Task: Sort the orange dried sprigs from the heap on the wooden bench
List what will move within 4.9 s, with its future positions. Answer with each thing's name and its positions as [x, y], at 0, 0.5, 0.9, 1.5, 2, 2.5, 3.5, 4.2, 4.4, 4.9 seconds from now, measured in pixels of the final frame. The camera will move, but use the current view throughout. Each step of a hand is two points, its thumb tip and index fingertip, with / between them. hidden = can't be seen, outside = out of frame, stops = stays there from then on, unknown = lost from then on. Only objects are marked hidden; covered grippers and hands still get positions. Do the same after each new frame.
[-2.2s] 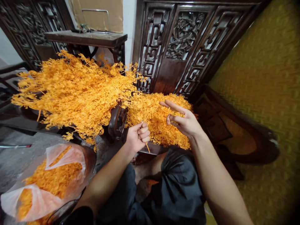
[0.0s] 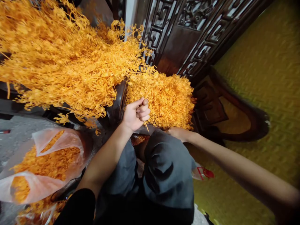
orange dried sprig with thin stem: [143, 99] [153, 102] [152, 101] [161, 103] [155, 101] [157, 103] [161, 105] stops
left hand: [144, 98]/[143, 103] [150, 103]/[150, 108] [147, 105]/[144, 111] [154, 108]/[152, 114] [149, 105]/[149, 109] [150, 105]/[149, 110] [159, 108]/[154, 115] [161, 108]/[155, 116] [160, 107]/[154, 116] [157, 106]/[154, 115]
right hand: [168, 141]/[164, 139] [187, 92]/[179, 89] [169, 80]/[172, 83] [179, 81]/[178, 84] [173, 99]/[171, 93] [188, 83]/[186, 90] [196, 80]/[191, 84] [202, 80]/[199, 87] [206, 79]/[200, 83] [199, 86]/[195, 82]

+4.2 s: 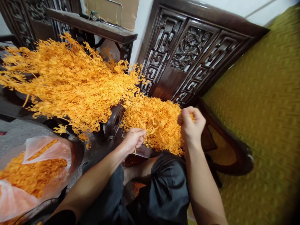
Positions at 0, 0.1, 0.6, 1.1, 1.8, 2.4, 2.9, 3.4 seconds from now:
orange dried sprig with thin stem: [149, 128] [148, 129] [148, 128] [148, 130] [146, 128] [145, 131] [158, 129] [146, 129]
left hand: [148, 130]/[143, 137] [147, 129]/[142, 136] [146, 128]/[143, 136] [144, 129]/[142, 138] [143, 128]/[140, 137] [141, 135]/[143, 135] [154, 132]/[151, 141] [148, 127]/[151, 135]
right hand: [181, 112]/[180, 117] [184, 111]/[181, 114] [178, 116]/[176, 113] [171, 119]/[171, 121] [173, 121]/[171, 120] [142, 134]/[141, 121] [166, 131]/[166, 131] unknown

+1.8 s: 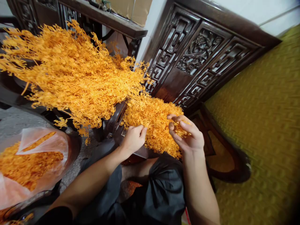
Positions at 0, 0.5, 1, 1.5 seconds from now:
orange dried sprig with thin stem: [148, 128] [148, 131] [163, 131] [150, 129]
left hand: [146, 128]/[142, 137] [143, 134]/[144, 134] [158, 133]/[154, 142] [152, 128]/[154, 136]
right hand: [179, 123]/[177, 122] [145, 134]/[145, 121] [172, 134]/[172, 134] unknown

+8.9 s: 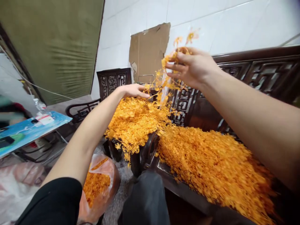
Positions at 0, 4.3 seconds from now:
branching orange dried sprig: [174, 59] [215, 170]
long leafy orange dried sprig: [152, 94] [128, 98]
left hand: [149, 95]/[151, 91] [188, 156]/[189, 159]
right hand: [175, 56]/[177, 50] [266, 193]/[256, 190]

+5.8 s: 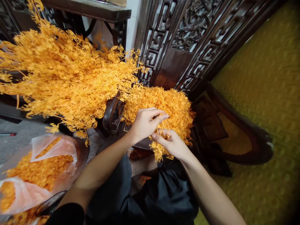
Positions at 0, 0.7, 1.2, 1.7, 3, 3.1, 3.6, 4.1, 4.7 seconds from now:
branching orange dried sprig: [160, 136] [162, 135] [163, 136] [188, 158] [155, 122] [154, 120] [156, 116] [159, 117] [155, 119]
left hand: [168, 115]/[168, 117] [168, 109]/[163, 119] [167, 110]/[160, 121] [179, 151]/[196, 147] [155, 117]/[154, 124] [153, 116]/[152, 123] [155, 118]/[153, 124] [157, 117]/[155, 124] [153, 117]/[151, 124]
right hand: [151, 134]/[157, 142] [152, 145]/[153, 143] [154, 143]/[162, 151] [172, 150]/[185, 161] [183, 93]/[190, 73] [163, 103]/[165, 89] [158, 113]/[157, 106] [169, 99]/[172, 98] unknown

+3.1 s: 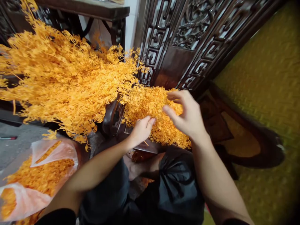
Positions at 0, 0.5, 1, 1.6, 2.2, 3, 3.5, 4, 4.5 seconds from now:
branching orange dried sprig: [156, 122] [158, 118] [160, 119] [157, 122] [162, 124] [161, 116] [161, 116] [160, 121] [162, 117]
left hand: [155, 119]/[154, 126] [156, 121]/[155, 126] [159, 119]/[157, 127] [154, 120]/[152, 127] [157, 127]/[153, 134] [157, 120]/[153, 127] [156, 118]/[150, 126] [159, 119]/[150, 126] [158, 115]/[150, 122]
right hand: [165, 106]/[167, 91] [160, 115]/[159, 108] [171, 101]/[174, 99] unknown

